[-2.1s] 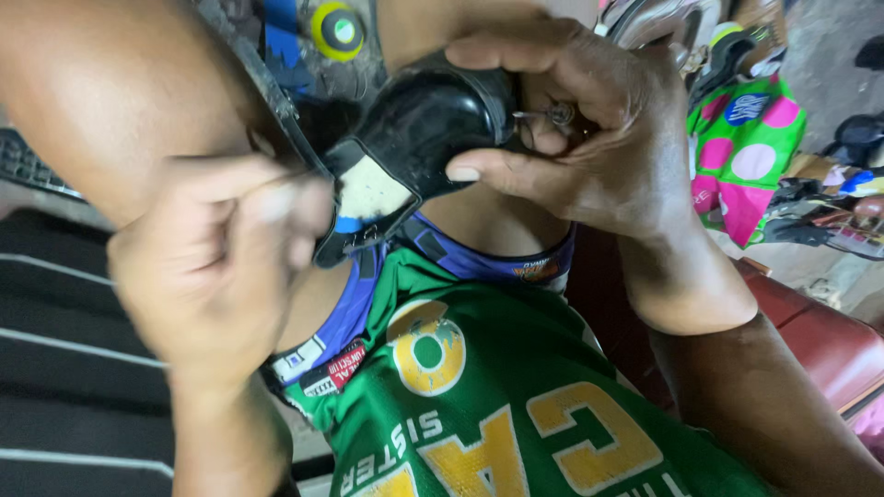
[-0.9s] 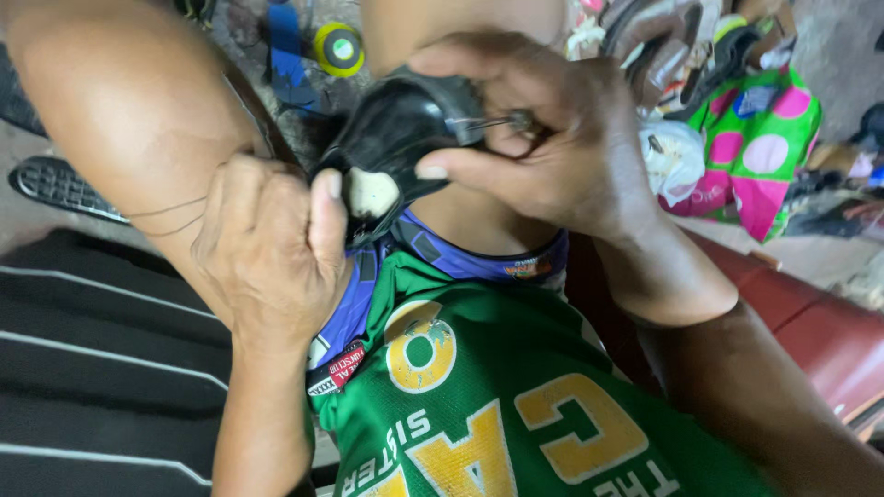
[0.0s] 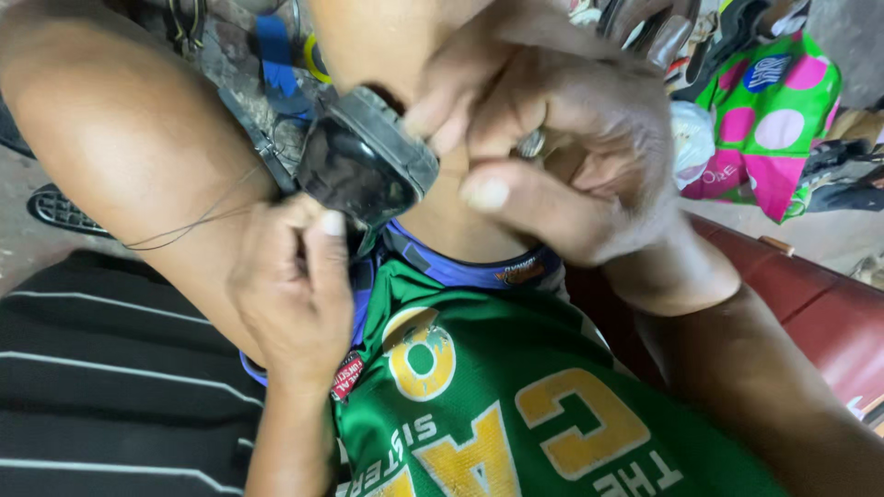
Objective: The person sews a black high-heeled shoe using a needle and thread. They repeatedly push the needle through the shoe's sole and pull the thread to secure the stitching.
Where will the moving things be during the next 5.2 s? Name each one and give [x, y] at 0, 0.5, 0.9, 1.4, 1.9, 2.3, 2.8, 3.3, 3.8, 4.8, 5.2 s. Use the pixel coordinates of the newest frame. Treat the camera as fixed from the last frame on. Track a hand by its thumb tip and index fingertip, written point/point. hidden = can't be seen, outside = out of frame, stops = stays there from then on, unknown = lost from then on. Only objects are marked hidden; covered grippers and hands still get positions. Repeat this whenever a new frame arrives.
black strap shoe: [356, 168] [348, 165] [340, 162] [370, 167] [357, 155] [358, 148] [356, 148] [353, 147] [322, 159] [337, 166] [334, 157]
sewing awl with yellowish handle: [529, 144] [560, 130] [584, 119] [611, 106] [480, 179] [479, 171] [484, 168] [467, 172] [442, 172] [448, 180] [491, 168]
black thread: [186, 229] [194, 234] [170, 251] [460, 108] stops
left hand: [322, 212]/[326, 223] [329, 262]/[308, 302] [315, 221]/[257, 133] [396, 207]/[353, 130] [383, 184]/[342, 108] [399, 182]/[348, 103] [419, 187]/[357, 100] [430, 186]/[364, 80] [420, 187]/[350, 91] [436, 196]/[333, 72] [431, 183]/[341, 78]
right hand: [457, 201]/[486, 197] [311, 218]/[342, 181] [371, 171]/[403, 179] [635, 88]/[574, 99] [479, 182]/[452, 161] [487, 173]/[457, 148] [507, 175]/[462, 148] [498, 174]/[462, 150] [497, 179]/[447, 159] [475, 185]/[472, 172] [481, 186]/[466, 181]

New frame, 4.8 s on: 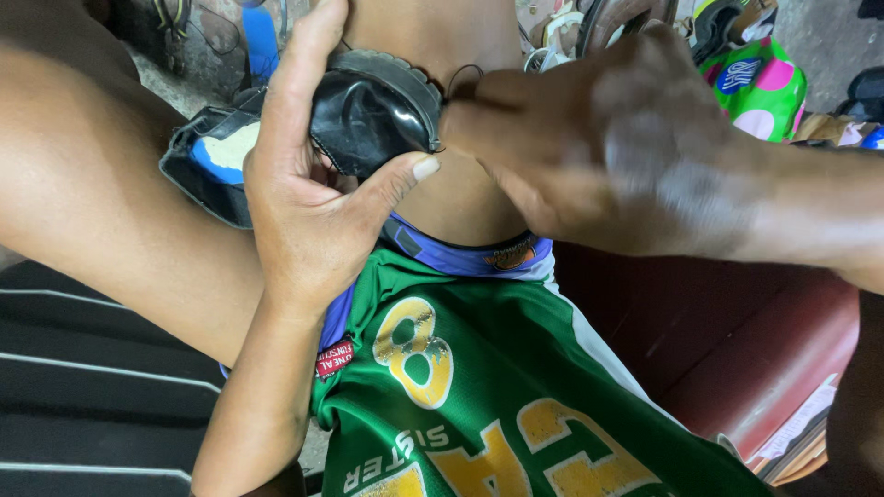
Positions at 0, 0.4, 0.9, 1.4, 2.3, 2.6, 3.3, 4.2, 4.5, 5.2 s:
black strap shoe: [331, 131] [328, 122] [348, 139] [351, 132] [347, 136] [346, 133] [346, 121] [325, 144] [310, 151] [310, 151]
sewing awl with yellowish handle: [456, 146] [504, 132] [569, 112] [574, 109] [572, 126] [496, 136] [466, 135] [575, 92] [611, 129] [525, 96]
black thread: [466, 75] [466, 75] [126, 237] [165, 219] [334, 168] [483, 75] [483, 69] [468, 110] [479, 133] [482, 105]
left hand: [440, 167]/[327, 21] [434, 154]/[336, 28] [146, 279]/[130, 255] [306, 193]/[297, 184] [324, 171]/[324, 156] [345, 163]/[353, 188] [358, 165]/[356, 198] [330, 190]/[334, 172] [383, 261]/[341, 206] [421, 146]/[387, 122]
right hand: [486, 151]/[483, 138] [492, 154]/[477, 147] [517, 112]/[523, 101] [515, 122]/[526, 113] [519, 144]/[507, 117] [538, 128]/[526, 134] [495, 140]/[485, 129] [509, 137]/[601, 86] [538, 157]/[630, 131] [492, 90]/[505, 70]

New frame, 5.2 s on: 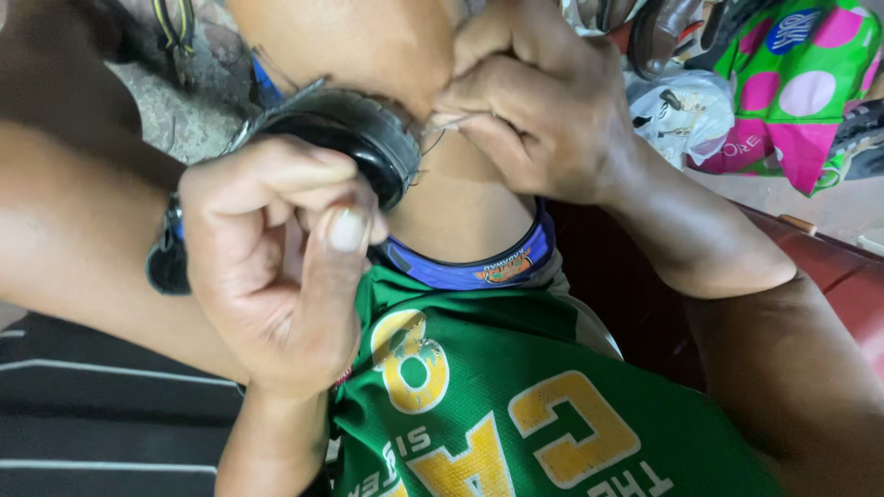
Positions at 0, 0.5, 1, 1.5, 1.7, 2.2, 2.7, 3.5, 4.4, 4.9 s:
black strap shoe: [311, 145] [311, 145] [311, 145] [311, 145] [311, 145] [306, 195] [303, 212] [316, 186] [292, 198] [309, 184]
sewing awl with yellowish handle: [477, 121] [562, 185] [525, 209] [498, 227] [613, 160] [479, 157] [487, 169] [477, 160] [524, 169] [553, 126]
black thread: [431, 138] [466, 220] [445, 204] [435, 222] [450, 184] [455, 166] [127, 277] [71, 284] [70, 273] [79, 274]
left hand: [352, 199]/[314, 182] [454, 213]/[438, 126] [476, 258]/[376, 139] [470, 258]/[376, 142] [284, 250]/[268, 220] [273, 206]/[241, 206] [89, 330]/[96, 326] [279, 215]/[252, 222] [201, 263]/[216, 259] [322, 221]/[290, 263]
right hand: [444, 119]/[452, 99] [514, 233]/[536, 222] [489, 144]/[498, 111] [516, 190]/[494, 154] [661, 158]/[598, 84] [401, 204]/[397, 105] [407, 205]/[407, 114] [396, 208]/[390, 104] [445, 193]/[465, 188] [342, 237]/[392, 223]

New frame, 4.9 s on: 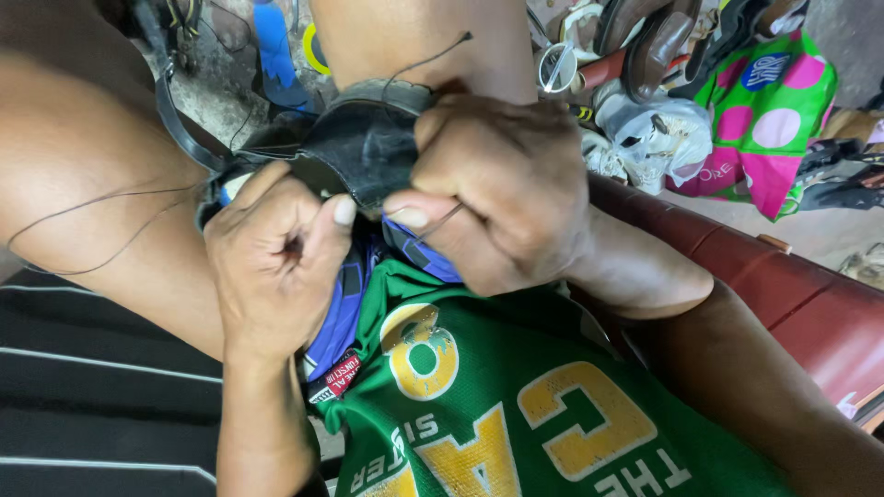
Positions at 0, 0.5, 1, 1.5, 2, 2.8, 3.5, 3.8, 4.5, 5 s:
black strap shoe: [338, 159] [326, 168] [329, 159] [327, 155] [322, 161] [328, 172] [318, 168] [332, 182] [340, 179] [341, 167]
sewing awl with yellowish handle: [593, 112] [627, 70] [502, 181] [485, 171] [461, 178] [462, 182] [515, 164] [539, 156] [565, 140] [525, 162]
black thread: [97, 228] [99, 219] [99, 219] [99, 219] [99, 219] [99, 219] [99, 219] [187, 298] [128, 318] [331, 185]
left hand: [345, 198]/[309, 238] [397, 225]/[368, 175] [412, 200]/[383, 162] [413, 198]/[382, 171] [421, 202]/[390, 154] [426, 213]/[399, 177] [403, 191]/[380, 181] [119, 327]/[152, 348] [328, 228]/[302, 221] [308, 213]/[325, 204]
right hand: [385, 202]/[436, 192] outside/[596, 54] [500, 178]/[475, 162] [504, 166]/[467, 149] [530, 202]/[461, 160] [515, 182]/[468, 174] [495, 147]/[509, 147] [507, 165]/[497, 145] [532, 160]/[514, 137] [505, 172]/[496, 157]

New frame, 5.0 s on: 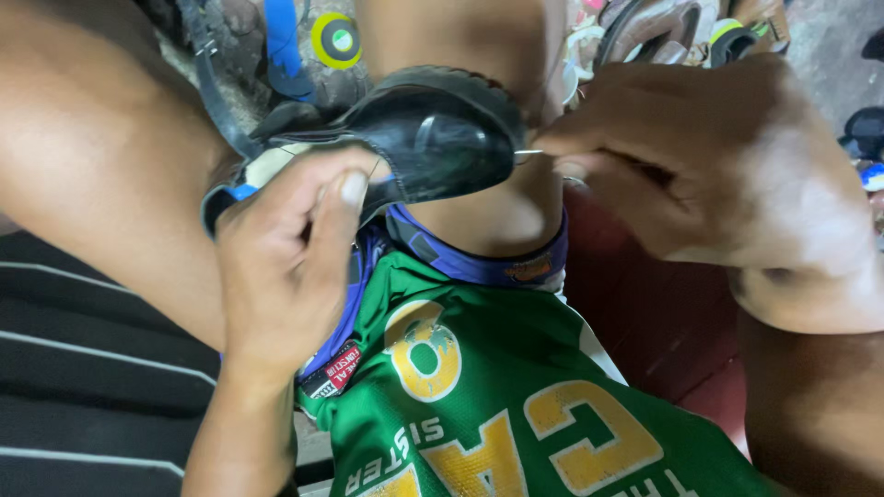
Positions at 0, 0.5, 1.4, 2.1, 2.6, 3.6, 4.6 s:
sewing awl with yellowish handle: [587, 155] [520, 167] [561, 139] [642, 138] [610, 145] [549, 158] hidden
black thread: [373, 163] [428, 130] [537, 65] [523, 142] [539, 23] [434, 145] [548, 199]
left hand: [345, 191]/[361, 183] [397, 178]/[411, 182] [395, 184]/[373, 207] [394, 234]/[363, 194] [525, 152]/[518, 141] [381, 152]/[358, 105] [551, 233]/[510, 61]
right hand: [563, 164]/[557, 147] [559, 149]/[573, 155] [535, 164]/[611, 122] [576, 161]/[657, 130] [559, 229]/[585, 164] [493, 173]/[519, 161] unknown

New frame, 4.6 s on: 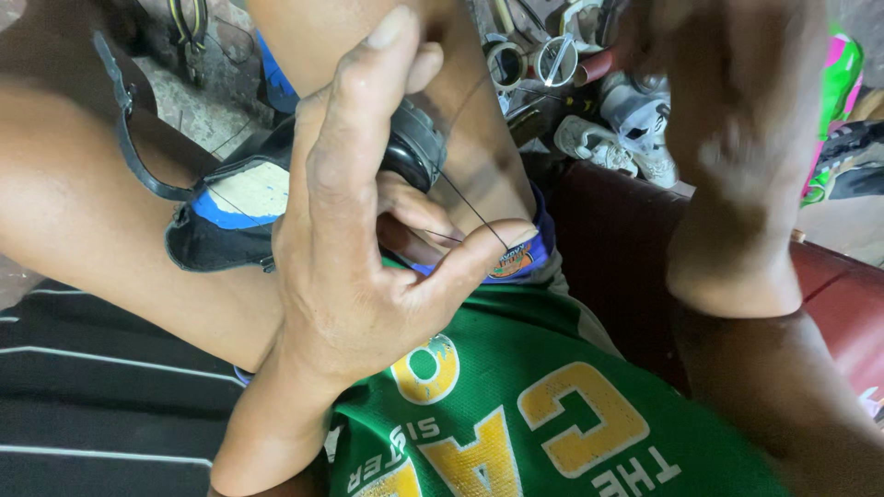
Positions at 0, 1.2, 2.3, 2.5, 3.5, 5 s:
black strap shoe: [283, 193] [311, 205] [329, 172] [336, 161] [319, 162] [322, 152]
sewing awl with yellowish handle: hidden [504, 147] [498, 144] [509, 137] [553, 150] [502, 209]
black thread: [472, 210] [166, 303] [113, 292] [109, 282] [105, 266] [165, 233]
left hand: [489, 241]/[379, 87] [34, 368]/[67, 428] [321, 204]/[295, 190] [322, 181]/[304, 181] [268, 226]/[251, 280] [407, 228]/[388, 183]

